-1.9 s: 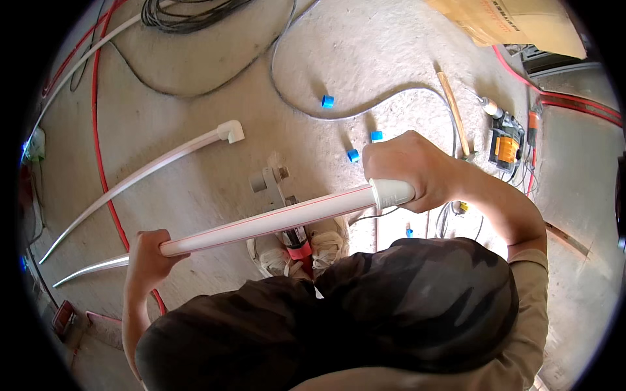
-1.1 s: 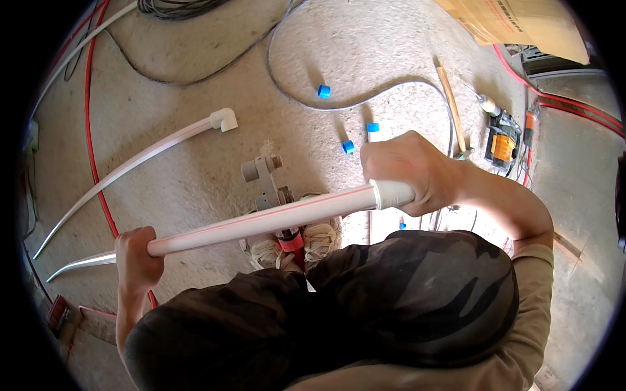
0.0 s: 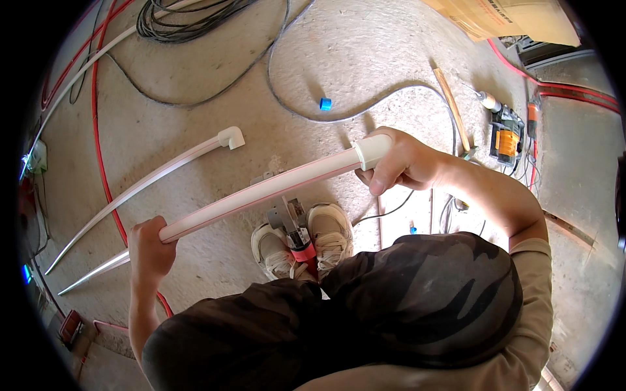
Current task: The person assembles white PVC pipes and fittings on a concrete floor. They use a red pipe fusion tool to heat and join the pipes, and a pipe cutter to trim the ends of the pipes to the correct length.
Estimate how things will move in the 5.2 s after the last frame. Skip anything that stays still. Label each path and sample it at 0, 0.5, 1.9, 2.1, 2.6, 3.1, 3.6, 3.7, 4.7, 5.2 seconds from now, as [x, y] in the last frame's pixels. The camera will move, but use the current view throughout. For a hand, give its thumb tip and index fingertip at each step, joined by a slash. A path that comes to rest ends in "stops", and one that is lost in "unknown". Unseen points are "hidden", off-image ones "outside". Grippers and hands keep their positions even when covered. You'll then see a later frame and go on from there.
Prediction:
white pipe with elbow fitting: [249, 196] [248, 199] [244, 202] [247, 200] [250, 198] [251, 200] [247, 198] [247, 198] [241, 196] [247, 223]
left hand: [172, 230]/[161, 237] [173, 229]/[164, 237] [175, 229]/[165, 237] [177, 229]/[166, 236] [178, 228]/[166, 235] [180, 229]/[168, 236] [180, 227]/[167, 235] [179, 226]/[167, 234] [169, 211]/[159, 231] [174, 250]/[160, 255]
right hand: [378, 189]/[365, 178] [373, 186]/[373, 182] [377, 137]/[340, 138] [379, 142]/[345, 146] [384, 137]/[355, 152] [385, 141]/[355, 153] [382, 152]/[349, 152] [383, 164]/[354, 143] [367, 164]/[361, 108] [367, 203]/[367, 181]

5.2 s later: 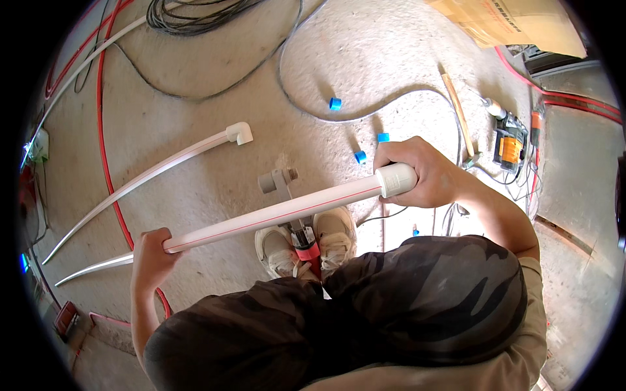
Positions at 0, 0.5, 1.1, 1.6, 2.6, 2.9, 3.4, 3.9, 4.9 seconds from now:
white pipe with elbow fitting: [259, 219] [267, 234] [247, 200] [246, 191] [255, 193] [262, 209] [255, 197] [236, 202] [209, 166]
left hand: [179, 245]/[165, 250] [175, 244]/[163, 259] [162, 213]/[153, 235] [161, 207]/[150, 231] [163, 209]/[154, 227] [169, 215]/[158, 235] [170, 215]/[157, 232] [165, 218]/[152, 229] [147, 193]/[144, 197]
right hand: [382, 202]/[383, 180] [392, 211]/[390, 201] [366, 168]/[343, 127] [395, 111]/[361, 112] [406, 198]/[378, 171] [389, 203]/[371, 175] [384, 180]/[367, 154] [365, 194]/[349, 155] [334, 111]/[325, 131]

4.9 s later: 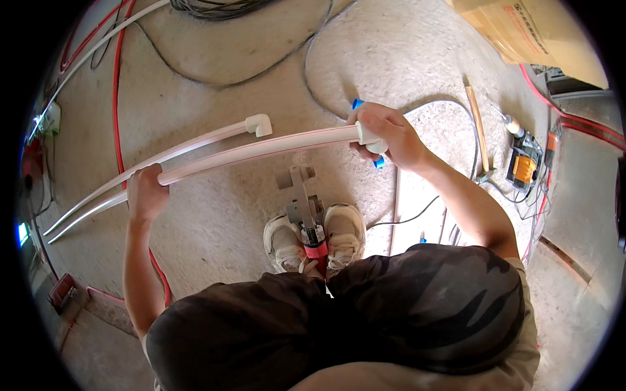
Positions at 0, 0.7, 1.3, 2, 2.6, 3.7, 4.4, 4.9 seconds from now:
white pipe with elbow fitting: [230, 157] [233, 169] [236, 165] [233, 161] [224, 162] [191, 175] [113, 195] [113, 195]
left hand: [162, 177]/[158, 182] [169, 181]/[165, 186] [171, 180]/[169, 185] [178, 175]/[174, 180] [172, 175]/[172, 177] [154, 169]/[151, 154] [226, 280]/[220, 273] outside
right hand: [364, 117]/[353, 135] [352, 106]/[352, 133] [352, 110]/[347, 133] [353, 126]/[353, 133] [338, 132]/[345, 134] [343, 108]/[344, 114] [457, 269]/[451, 275] outside

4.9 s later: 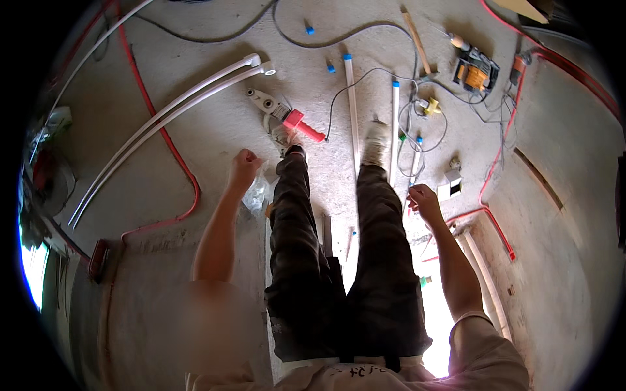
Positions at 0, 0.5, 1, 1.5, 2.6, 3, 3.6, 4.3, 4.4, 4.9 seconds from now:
red pipe fusion tool: [285, 114] [287, 117] [355, 133] [299, 242] [361, 197] [358, 195] [345, 175] [343, 97] [344, 98] [351, 73]
grey extension cord with yellow socket: [428, 107] [428, 107] [428, 107] [458, 131] [455, 58] [436, 82] stops
small green pipe cap: [402, 137] [402, 137] [402, 137] [402, 137] hidden hidden hidden [381, 70] [374, 68] [375, 52]
left hand: [261, 160]/[257, 161] [332, 124]/[324, 124] [420, 158]/[413, 153] [374, 294]/[369, 284] [428, 214]/[415, 212] [392, 198]/[388, 202] [371, 179]/[370, 183] [380, 122]/[370, 121] [382, 119]/[370, 120] [383, 90]/[371, 94]
right hand: [410, 191]/[408, 193] [431, 163]/[430, 163] [443, 122]/[426, 131] [520, 151]/[502, 148] [504, 64]/[505, 69] [445, 131]/[438, 127] [427, 137]/[422, 133] [384, 85]/[383, 79] [379, 80]/[377, 72] [422, 21]/[424, 18]

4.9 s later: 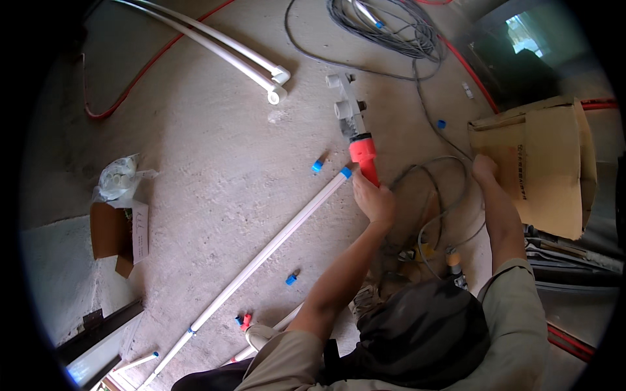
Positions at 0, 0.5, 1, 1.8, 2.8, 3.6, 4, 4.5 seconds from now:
white pipe with elbow fitting: [207, 43] [207, 43] [207, 43] [125, 110] [182, 324] [207, 321] [148, 259] [118, 243]
red pipe fusion tool: [359, 139] [367, 142] [364, 178] stops
small green pipe cap: [409, 142] [424, 132] [410, 147] hidden hidden hidden hidden [402, 136]
left hand: [379, 182]/[361, 171] [392, 184]/[368, 173] [264, 229]/[251, 222] [202, 390]/[196, 385] [227, 370]/[223, 356] [258, 358]/[249, 344] [228, 328]/[226, 320] [213, 327]/[213, 322]
right hand: [474, 164]/[476, 165] [422, 134]/[422, 125] [405, 149]/[405, 132] [214, 173]/[219, 162] [209, 356]/[214, 347] [180, 317]/[186, 315] [166, 272]/[174, 264] [166, 279]/[170, 264]

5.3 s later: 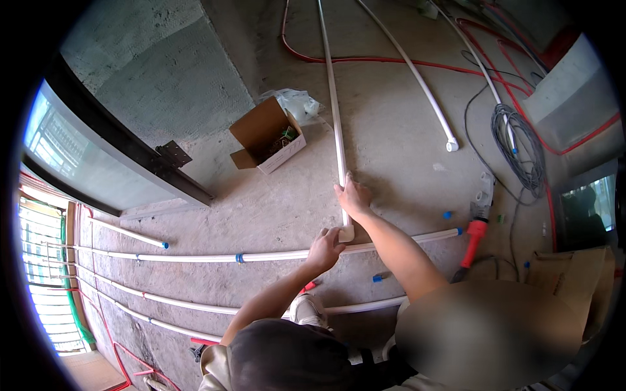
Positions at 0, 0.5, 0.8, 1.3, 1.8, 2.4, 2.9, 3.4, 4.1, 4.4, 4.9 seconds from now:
white pipe with elbow fitting: [336, 117] [341, 117] [341, 110] [343, 116] [349, 160] [354, 185] [362, 198] [372, 131] [366, 107] [360, 113] [369, 220]
white pipe with elbow fitting: [414, 68] [414, 68] [414, 68] [414, 68] [414, 68] [414, 68] [414, 68] [414, 68] [443, 79] [419, 84] [400, 223]
left hand: [344, 246]/[339, 229] [334, 255]/[328, 237] [332, 267]/[325, 249] [330, 271]/[324, 253] [327, 264]/[324, 251] [349, 250]/[352, 242] [358, 234]/[358, 231] [369, 224]/[370, 221] [365, 225]/[364, 224] [364, 232]/[363, 230] [362, 239]/[362, 234]
right hand: [338, 187]/[351, 173] [338, 187]/[347, 189] [341, 187]/[349, 190] [349, 189]/[356, 189] [346, 192]/[357, 187] [345, 200]/[358, 194] [407, 185]/[421, 184] [495, 202]/[502, 200] [454, 130]/[462, 128] [427, 162]/[427, 158] [391, 218]/[400, 215]

